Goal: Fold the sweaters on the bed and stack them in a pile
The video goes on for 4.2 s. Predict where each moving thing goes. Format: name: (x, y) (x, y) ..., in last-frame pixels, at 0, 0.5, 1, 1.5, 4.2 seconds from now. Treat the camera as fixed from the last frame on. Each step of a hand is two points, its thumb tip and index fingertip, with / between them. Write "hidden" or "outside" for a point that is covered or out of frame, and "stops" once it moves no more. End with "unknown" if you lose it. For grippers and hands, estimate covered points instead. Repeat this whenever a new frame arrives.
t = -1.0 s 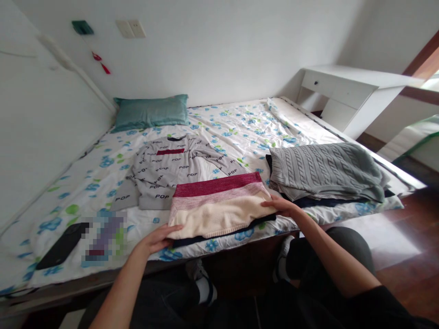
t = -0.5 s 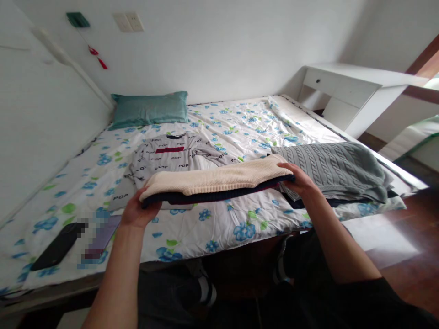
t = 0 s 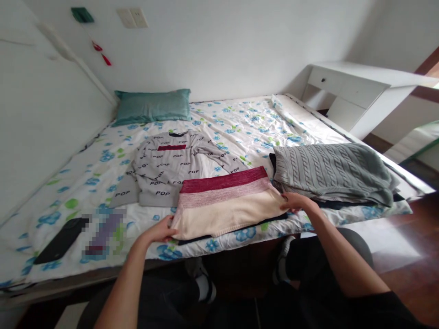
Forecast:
right hand: (279, 208)/(278, 198) (251, 197)/(248, 187) (240, 193)/(239, 184) (247, 184)/(246, 176) (394, 184)/(399, 189)

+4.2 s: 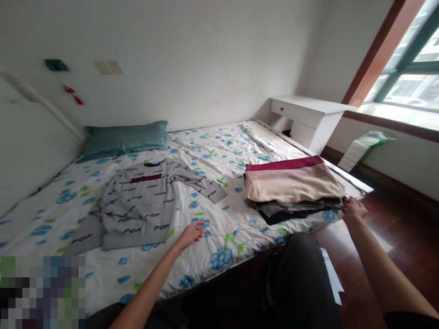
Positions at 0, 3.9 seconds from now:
gray POP print sweater: (141, 201) (201, 253)
left hand: (205, 231)/(204, 225) (149, 230)/(148, 225)
right hand: (342, 192)/(346, 195) (255, 196)/(256, 195)

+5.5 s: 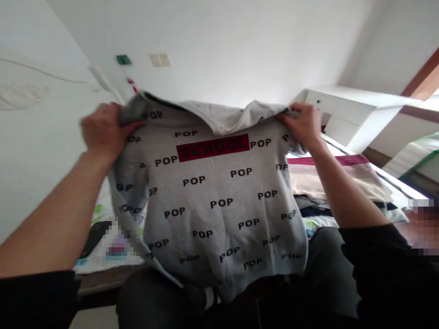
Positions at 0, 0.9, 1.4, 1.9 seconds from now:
gray POP print sweater: (219, 196) (224, 212) (223, 216) (222, 217)
left hand: (131, 124)/(116, 119) (150, 207)/(148, 203) unknown
right hand: (280, 117)/(286, 118) (322, 146)/(324, 139) (320, 168)/(321, 173) (310, 172)/(315, 174)

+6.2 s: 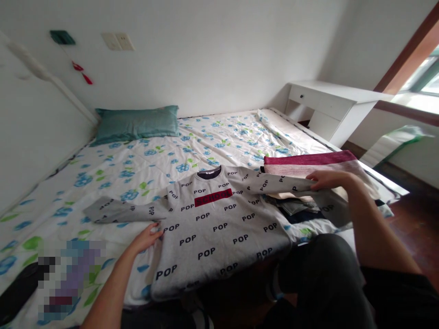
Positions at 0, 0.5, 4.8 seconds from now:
left hand: (169, 227)/(162, 225) (167, 227)/(160, 225) (160, 187)/(151, 178)
right hand: (311, 190)/(305, 186) (315, 163)/(314, 162) (244, 218)/(240, 215)

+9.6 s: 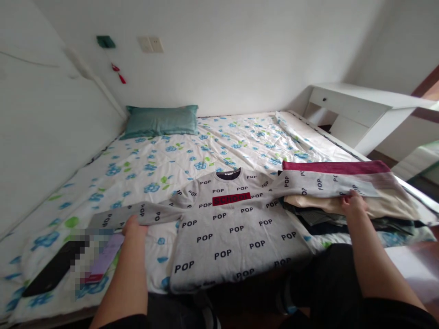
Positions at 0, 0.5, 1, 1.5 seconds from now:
right hand: (350, 187)/(355, 186) (238, 177)/(232, 163) (230, 229)/(224, 228) (268, 199)/(265, 197)

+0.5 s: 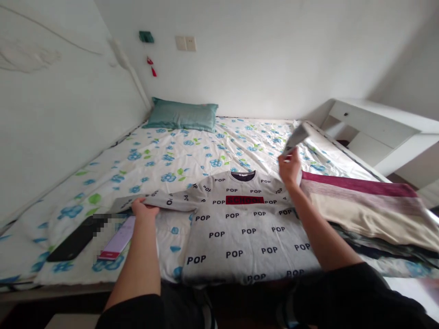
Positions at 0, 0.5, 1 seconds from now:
right hand: (259, 176)/(255, 162) (243, 228)/(236, 225) (284, 204)/(280, 201)

